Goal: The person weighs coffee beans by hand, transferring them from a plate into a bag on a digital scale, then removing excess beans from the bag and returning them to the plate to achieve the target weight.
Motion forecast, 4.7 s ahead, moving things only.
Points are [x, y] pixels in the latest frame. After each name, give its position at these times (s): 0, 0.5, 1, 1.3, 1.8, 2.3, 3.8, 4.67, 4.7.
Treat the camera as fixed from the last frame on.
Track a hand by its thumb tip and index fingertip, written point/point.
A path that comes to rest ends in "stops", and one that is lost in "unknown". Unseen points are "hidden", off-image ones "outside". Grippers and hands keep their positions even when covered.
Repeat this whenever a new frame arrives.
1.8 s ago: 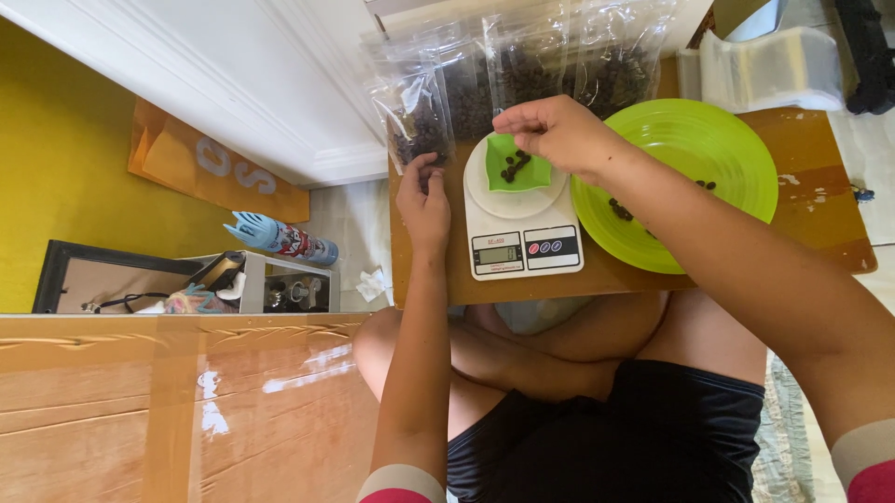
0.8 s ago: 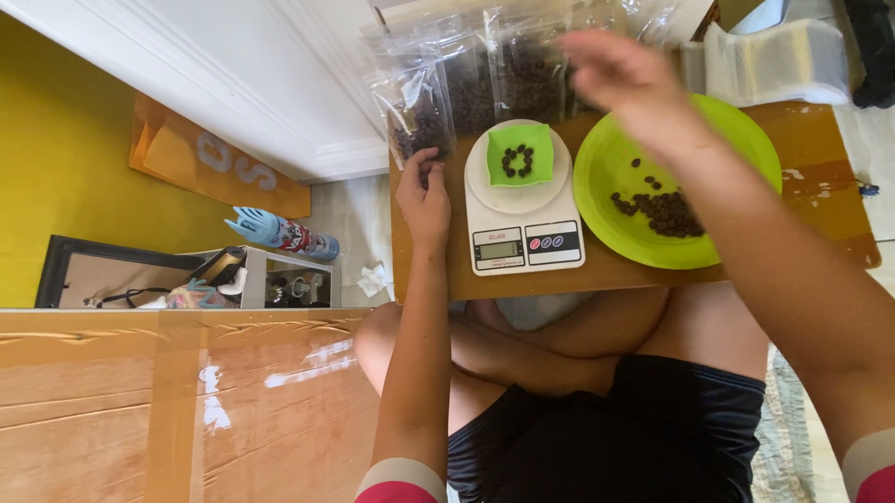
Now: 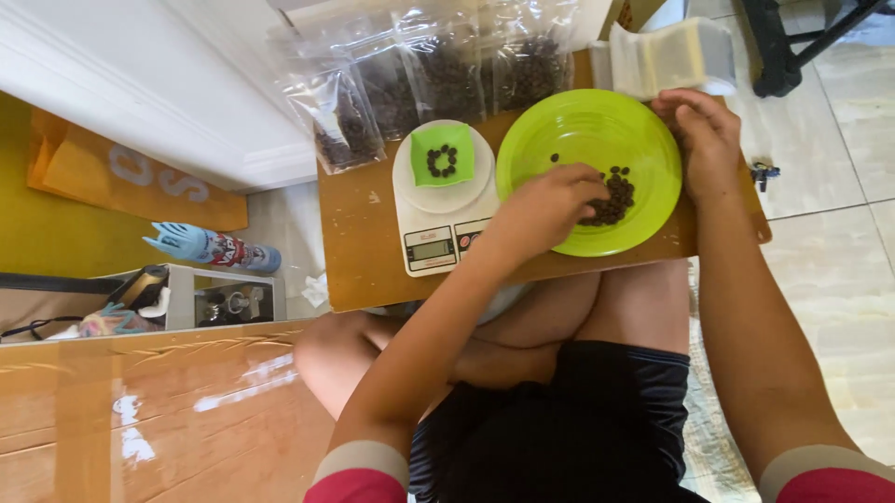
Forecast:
handful of coffee beans: hidden [613, 187] [622, 190] [588, 155] [587, 152] [582, 151] [424, 133] hidden hidden
left hand: [584, 214]/[601, 196] [596, 204]/[610, 200] [625, 196]/[632, 185] [612, 154]/[615, 144] [574, 118]/[585, 132] [569, 122]/[584, 127] [409, 98]/[432, 123] [420, 121]/[459, 92] [418, 120]/[457, 88]

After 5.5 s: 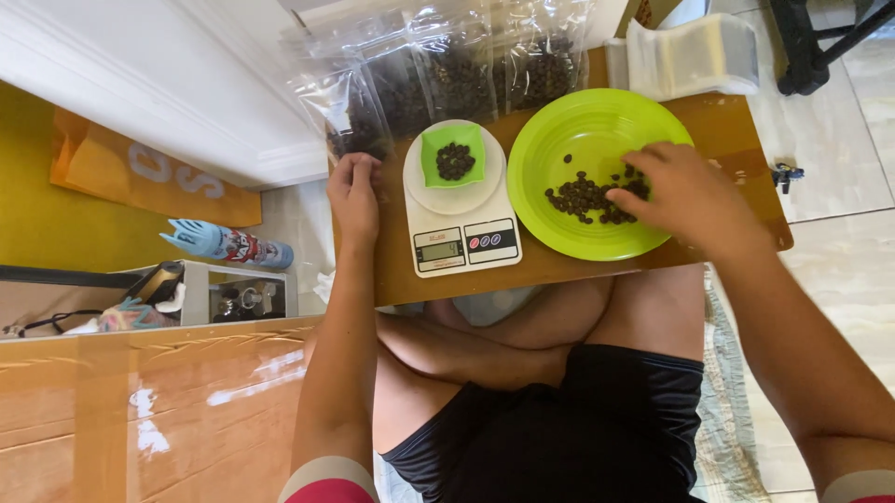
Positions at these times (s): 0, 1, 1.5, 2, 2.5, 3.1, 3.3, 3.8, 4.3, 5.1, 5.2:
handful of coffee beans: hidden hidden [596, 205] [621, 174] [619, 170] [490, 139] [478, 140] [473, 141] [466, 145] hidden hidden
right hand: [613, 194]/[626, 160] [584, 208]/[585, 194] [595, 210]/[586, 195] [625, 169]/[620, 157] [633, 152]/[610, 150] [511, 140]/[482, 120] [499, 145]/[472, 122] [493, 142]/[470, 118] [484, 139]/[465, 116] [551, 108]/[528, 84] [609, 102]/[593, 81]

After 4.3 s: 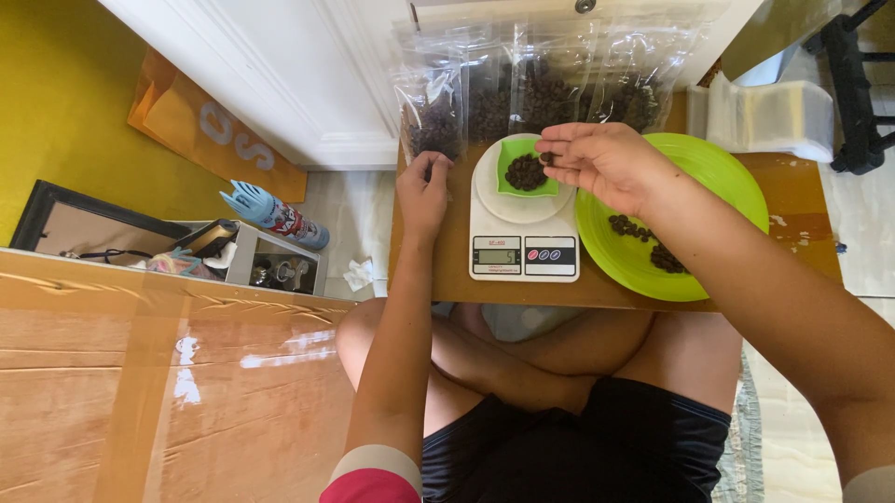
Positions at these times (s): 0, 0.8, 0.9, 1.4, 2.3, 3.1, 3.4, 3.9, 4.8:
handful of coffee beans: hidden hidden hidden hidden hidden [712, 256] [707, 262] [705, 244] [702, 210]
left hand: [441, 160]/[453, 170] [443, 165]/[453, 171] [442, 166]/[451, 170] [511, 159]/[516, 156] [707, 257]/[712, 229] [717, 263]/[721, 243] [705, 269]/[715, 252] [704, 254]/[703, 242] [703, 177]/[722, 196]
right hand: [569, 155]/[550, 129] [651, 136]/[629, 109] [708, 141]/[695, 118] [794, 208]/[788, 183] [805, 206]/[796, 183] [802, 205]/[793, 185] [798, 204]/[790, 184] [796, 210]/[786, 185] [794, 213]/[785, 187]

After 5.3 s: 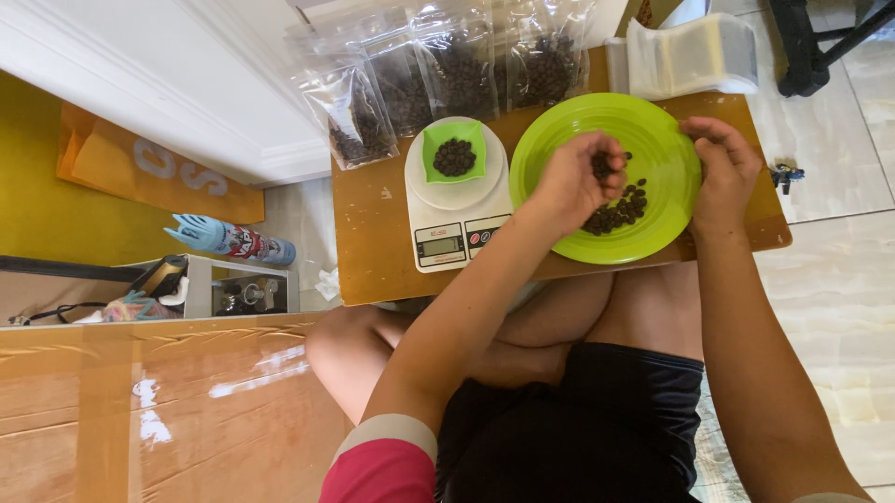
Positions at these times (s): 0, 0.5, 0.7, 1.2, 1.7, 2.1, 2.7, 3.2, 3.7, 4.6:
handful of coffee beans: [601, 165] [447, 131] [443, 137] hidden hidden hidden hidden hidden hidden hidden
left hand: [598, 135]/[608, 150] [442, 88]/[458, 117] [437, 99]/[456, 123] [435, 105]/[455, 121] [446, 122]/[474, 132] [375, 131]/[390, 123] [358, 165]/[371, 167] stops
right hand: [704, 150]/[691, 126] [698, 152]/[686, 128] [697, 153]/[684, 130] [697, 154]/[684, 131] [698, 153]/[684, 131] [697, 153]/[684, 129] [632, 165]/[616, 152] [569, 202]/[557, 193] [585, 219]/[599, 187] [598, 218]/[587, 204]

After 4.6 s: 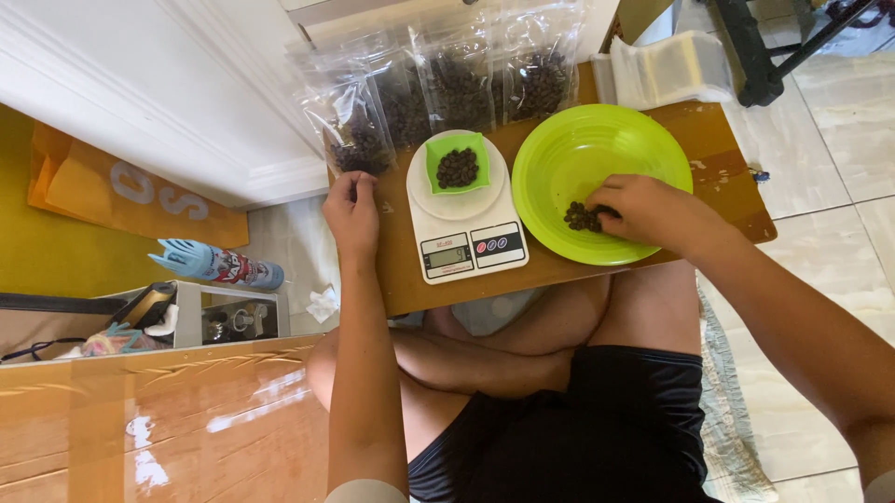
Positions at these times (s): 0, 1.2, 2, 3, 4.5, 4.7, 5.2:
handful of coffee beans: [601, 212] [529, 136] [477, 134] hidden hidden hidden hidden
left hand: [363, 178]/[376, 183] [362, 177]/[371, 182] [360, 178]/[372, 183] [360, 177]/[373, 183] [465, 179]/[464, 170] [588, 209]/[593, 189] [640, 222]/[647, 203]
right hand: [603, 217]/[591, 205] [528, 122]/[504, 113] [478, 129]/[460, 110] [473, 134]/[454, 104] [680, 157]/[674, 128] stops

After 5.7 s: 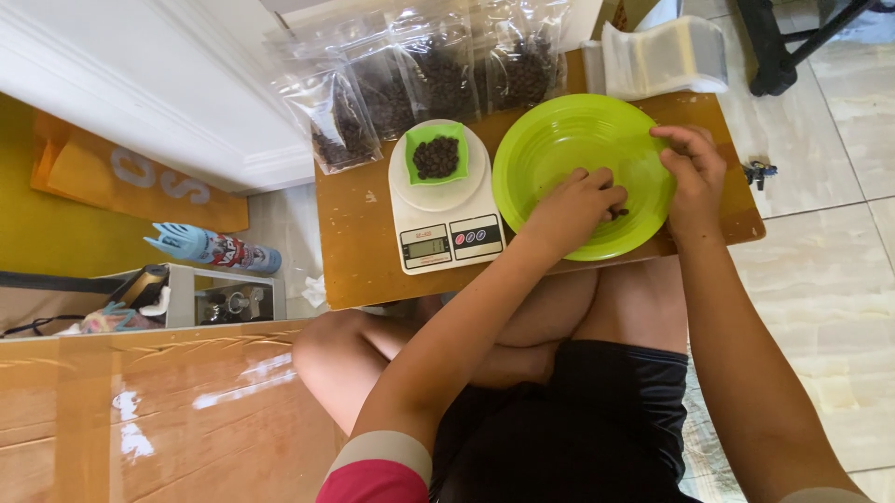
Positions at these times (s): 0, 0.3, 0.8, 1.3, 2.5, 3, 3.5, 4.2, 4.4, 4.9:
handful of coffee beans: [615, 211] [612, 212] [586, 178] [587, 164] [575, 162] [506, 153] [431, 143] hidden hidden hidden
left hand: [612, 215]/[614, 210] [608, 211]/[613, 209] [604, 183]/[611, 172] [580, 141]/[589, 145] [571, 135]/[579, 138] [515, 119]/[512, 150] [415, 94]/[431, 127] [425, 118]/[442, 109] [428, 125]/[445, 106] [397, 123]/[438, 77]
right hand: [660, 151]/[651, 127] [662, 153]/[652, 131] [670, 160]/[655, 139] [671, 159]/[657, 138] [673, 159]/[658, 142] stops

